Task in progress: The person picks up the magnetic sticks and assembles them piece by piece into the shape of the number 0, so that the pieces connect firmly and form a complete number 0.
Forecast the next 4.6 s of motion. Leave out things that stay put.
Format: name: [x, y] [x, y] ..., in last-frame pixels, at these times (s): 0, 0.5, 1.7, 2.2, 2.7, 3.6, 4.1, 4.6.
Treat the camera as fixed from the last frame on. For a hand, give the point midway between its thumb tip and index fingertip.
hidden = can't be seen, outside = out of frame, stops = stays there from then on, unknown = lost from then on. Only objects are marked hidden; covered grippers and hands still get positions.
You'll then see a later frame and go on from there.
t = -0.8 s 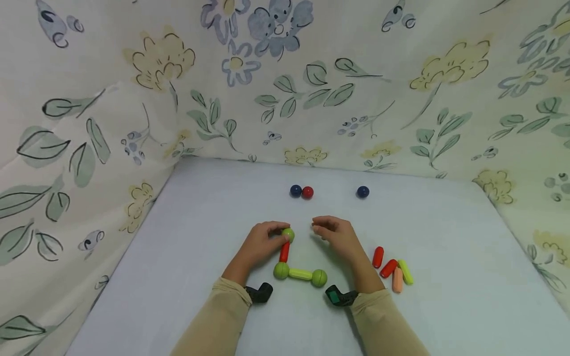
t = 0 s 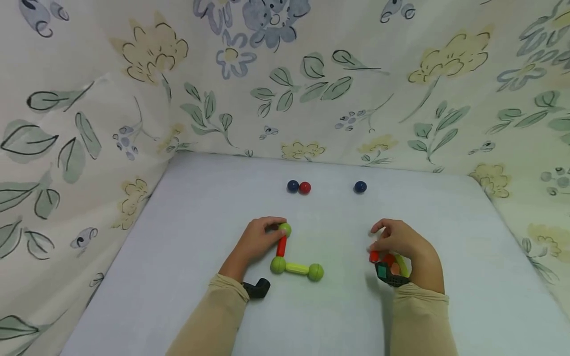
red magnetic stick: [374, 254] [334, 231] [301, 234] stops
right hand: [370, 243] [333, 231] [298, 237] [299, 238] [298, 236] [299, 233] [300, 233] [303, 231]

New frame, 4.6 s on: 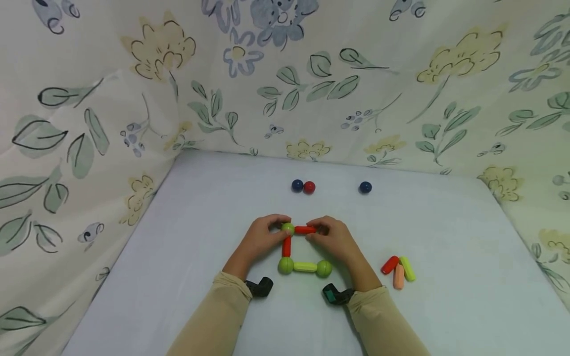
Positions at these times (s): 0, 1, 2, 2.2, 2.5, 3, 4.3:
red magnetic ball: [309, 187] [309, 187] [309, 187] [309, 187] [308, 187] [315, 200] [317, 230]
right hand: [307, 231] [307, 236] [312, 210] [310, 196] [306, 194] [312, 202] [310, 233]

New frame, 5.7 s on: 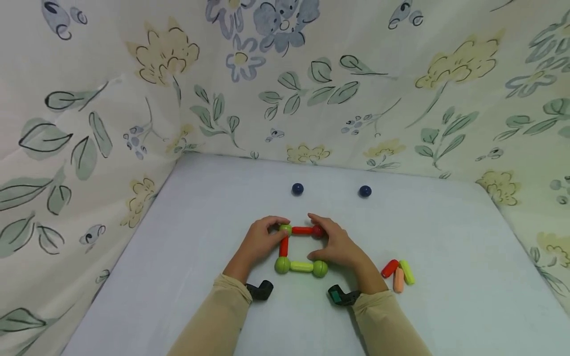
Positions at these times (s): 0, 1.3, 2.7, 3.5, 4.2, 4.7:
red magnetic stick: [389, 268] [389, 268] [337, 229] [335, 229] stops
right hand: [307, 236] [395, 248] [334, 232] [330, 231] [329, 233] [324, 231]

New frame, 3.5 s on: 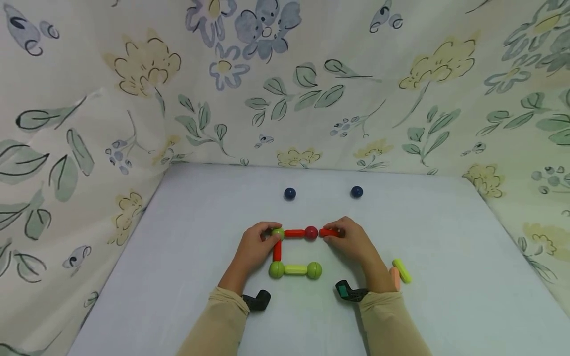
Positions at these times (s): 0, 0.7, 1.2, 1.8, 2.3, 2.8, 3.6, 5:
dark blue magnetic ball: [356, 192] [356, 192] [356, 192] [356, 192] [356, 192] [356, 192] [356, 193] [344, 232]
right hand: [325, 235] [324, 236] [318, 235] [318, 235] [317, 234] [327, 227] [358, 189] [340, 235]

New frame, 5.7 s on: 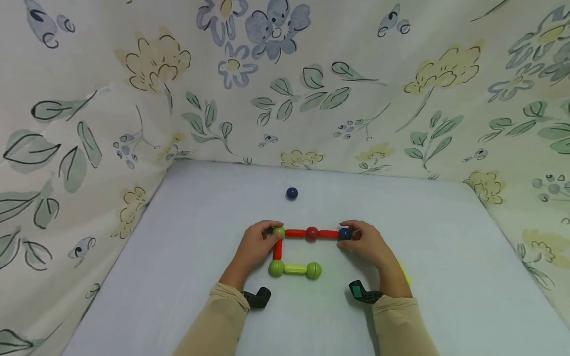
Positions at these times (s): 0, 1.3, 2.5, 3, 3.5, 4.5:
yellow-green magnetic stick: [406, 277] [382, 254] [351, 253] [352, 252] [351, 252] [349, 247]
right hand: [340, 235] [383, 251] [349, 251] [348, 248] [350, 243] [358, 239]

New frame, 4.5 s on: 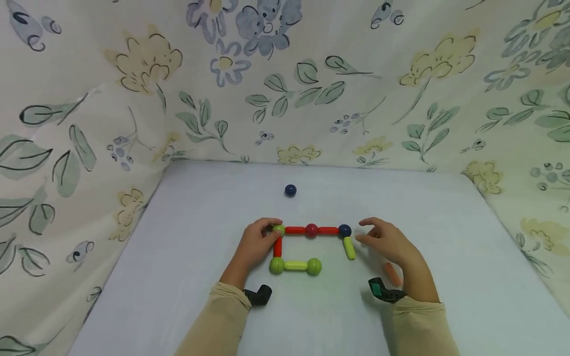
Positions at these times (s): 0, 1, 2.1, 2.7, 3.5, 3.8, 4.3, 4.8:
peach magnetic stick: [392, 274] [332, 265] [329, 263] stops
right hand: [357, 234] [324, 265] [322, 267] [320, 266] [313, 270] [313, 270] [318, 270] [319, 267]

